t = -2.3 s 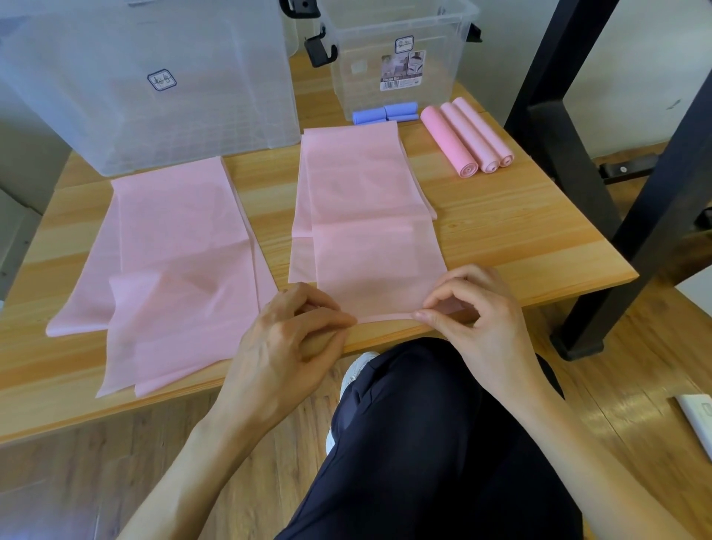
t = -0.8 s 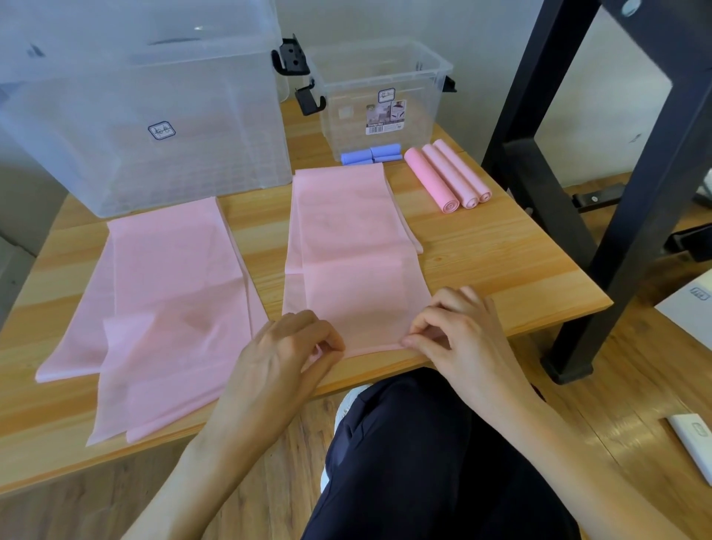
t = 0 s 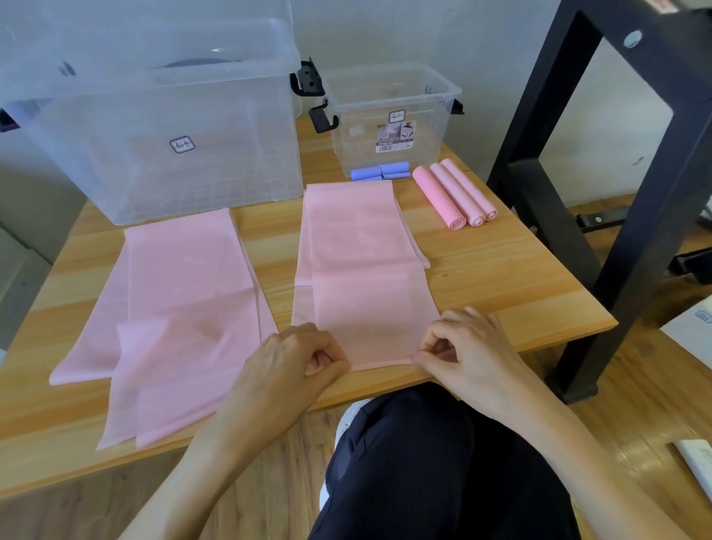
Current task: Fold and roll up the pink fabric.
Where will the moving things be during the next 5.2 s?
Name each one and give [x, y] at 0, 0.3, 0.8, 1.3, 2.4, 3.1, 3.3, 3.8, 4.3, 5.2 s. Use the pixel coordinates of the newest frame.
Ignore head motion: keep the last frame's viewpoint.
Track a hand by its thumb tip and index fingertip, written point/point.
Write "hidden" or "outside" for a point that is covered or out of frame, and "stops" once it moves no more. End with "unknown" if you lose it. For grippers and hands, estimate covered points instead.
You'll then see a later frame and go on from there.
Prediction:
left hand: [347, 357]/[342, 369] [344, 361]/[343, 367] [341, 365]/[344, 375] [341, 368]/[345, 372] [339, 354]/[345, 363] [332, 350]/[338, 358] [333, 346]/[335, 349] [336, 345]/[338, 348] [335, 346]/[342, 346] [334, 331]/[338, 332]
right hand: [407, 347]/[424, 357] [408, 355]/[423, 360] [416, 355]/[424, 365] [419, 356]/[422, 358] [417, 347]/[427, 356] [419, 340]/[428, 348] [416, 342]/[430, 345] [421, 336]/[430, 338] [420, 331]/[429, 331] [421, 330]/[431, 330]

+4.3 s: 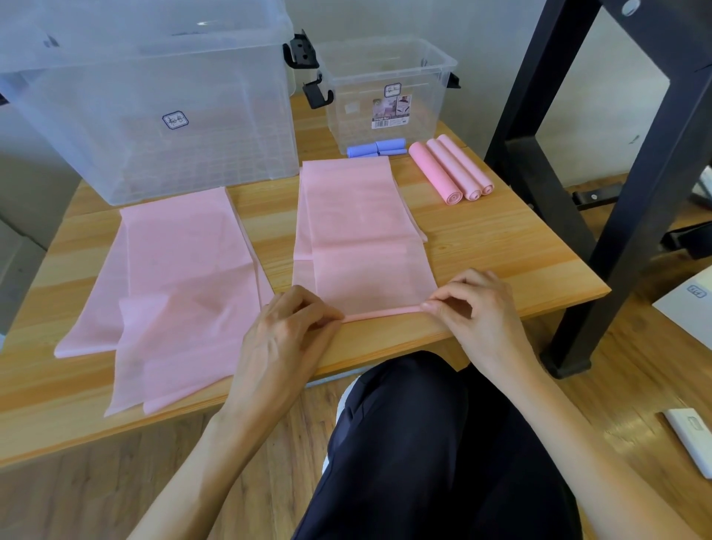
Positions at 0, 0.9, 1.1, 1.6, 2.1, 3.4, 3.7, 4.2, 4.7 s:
left hand: [335, 321]/[341, 321] [333, 306]/[337, 308] [332, 298]/[337, 297] [328, 303]/[335, 294] [322, 299]/[333, 286] [319, 288]/[326, 272] [322, 287]/[328, 275] [327, 285]/[331, 278] [325, 275]/[328, 265]
right hand: [418, 304]/[426, 305] [418, 303]/[428, 305] [417, 296]/[428, 298] [417, 293]/[424, 295] [418, 288]/[426, 290] [421, 273]/[420, 266] [418, 271]/[415, 265] [422, 265]/[414, 266] [413, 273]/[413, 268]

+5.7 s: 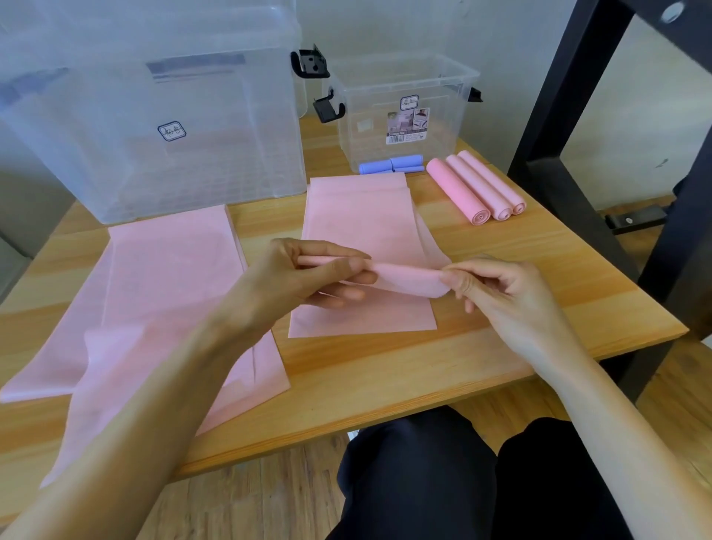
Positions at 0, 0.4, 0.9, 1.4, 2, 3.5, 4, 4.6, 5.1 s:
pink fabric strip: [370, 247] [371, 243] [366, 238] [365, 233] [364, 237] stops
left hand: [357, 263]/[369, 259] [354, 259]/[367, 259] [357, 271]/[364, 263] [345, 245]/[361, 250] [353, 253]/[363, 254] [363, 266]/[365, 254] stops
right hand: [444, 275]/[432, 278] [419, 282]/[404, 261] [398, 275]/[382, 272] [395, 245]/[385, 255] [390, 259]/[384, 254] [389, 265]/[380, 257] [394, 254]/[384, 256] [389, 264]/[384, 256] [388, 259]/[382, 254]

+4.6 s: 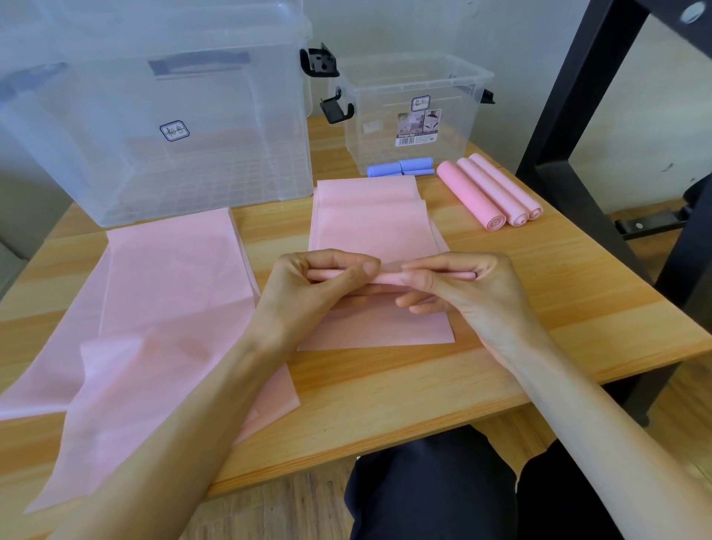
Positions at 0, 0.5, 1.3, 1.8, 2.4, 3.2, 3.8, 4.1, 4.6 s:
right hand: [406, 274]/[401, 265] [405, 269]/[398, 263] [409, 271]/[403, 267] [403, 278]/[397, 268] [406, 275]/[401, 269] [407, 275]/[410, 261] [432, 251]/[409, 258] [420, 259]/[409, 246] [410, 277]/[404, 266]

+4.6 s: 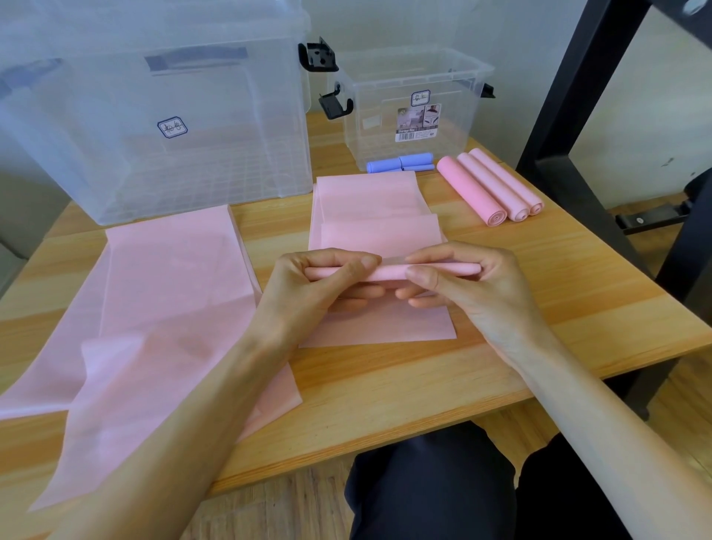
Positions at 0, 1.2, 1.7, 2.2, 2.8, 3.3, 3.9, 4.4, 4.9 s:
pink fabric strip: [389, 255] [390, 260] [391, 262] [389, 264] [391, 268] [390, 270] [393, 276] [397, 279] [396, 282]
left hand: [374, 259]/[380, 259] [378, 268]/[380, 263] [378, 271]/[383, 261] [374, 266]/[375, 263] [378, 267]/[382, 264] [375, 269]/[378, 264] [378, 278]/[384, 269] [382, 279]/[388, 271] [378, 279]/[383, 277]
right hand: [411, 273]/[405, 262] [408, 277]/[403, 264] [410, 270]/[400, 266] [405, 285]/[398, 266] [411, 270]/[402, 266] [407, 276]/[398, 267] [416, 290]/[409, 272] [419, 283]/[407, 276] [415, 287]/[403, 286]

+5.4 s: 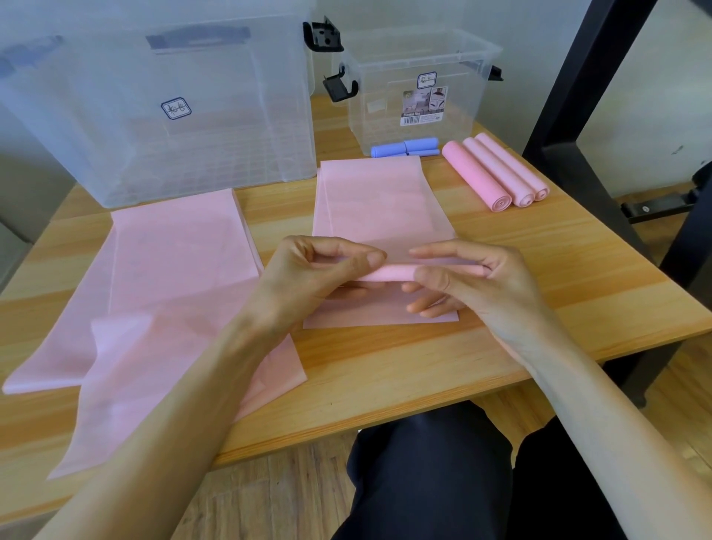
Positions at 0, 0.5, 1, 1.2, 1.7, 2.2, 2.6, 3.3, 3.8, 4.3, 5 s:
pink fabric strip: [398, 263] [401, 262] [403, 263] [404, 265] [405, 264] [406, 276] [403, 294] [407, 334] [399, 339] [399, 342] [397, 332]
left hand: [382, 259]/[386, 256] [386, 263]/[392, 260] [391, 279]/[392, 262] [391, 290]/[393, 262] [389, 274]/[392, 256] [377, 285]/[391, 264] [390, 329]/[406, 315] [398, 378]/[413, 360] [393, 392]/[406, 376] [397, 406]/[406, 383] [400, 397]/[400, 368]
right hand: [419, 271]/[408, 255] [416, 279]/[411, 262] [418, 275]/[415, 264] [424, 265]/[417, 276] [430, 259]/[422, 271] [433, 299]/[429, 273] [459, 343]/[454, 330] [485, 419]/[465, 385] [465, 430]/[455, 401] [477, 410]/[453, 396] [465, 388]/[454, 374]

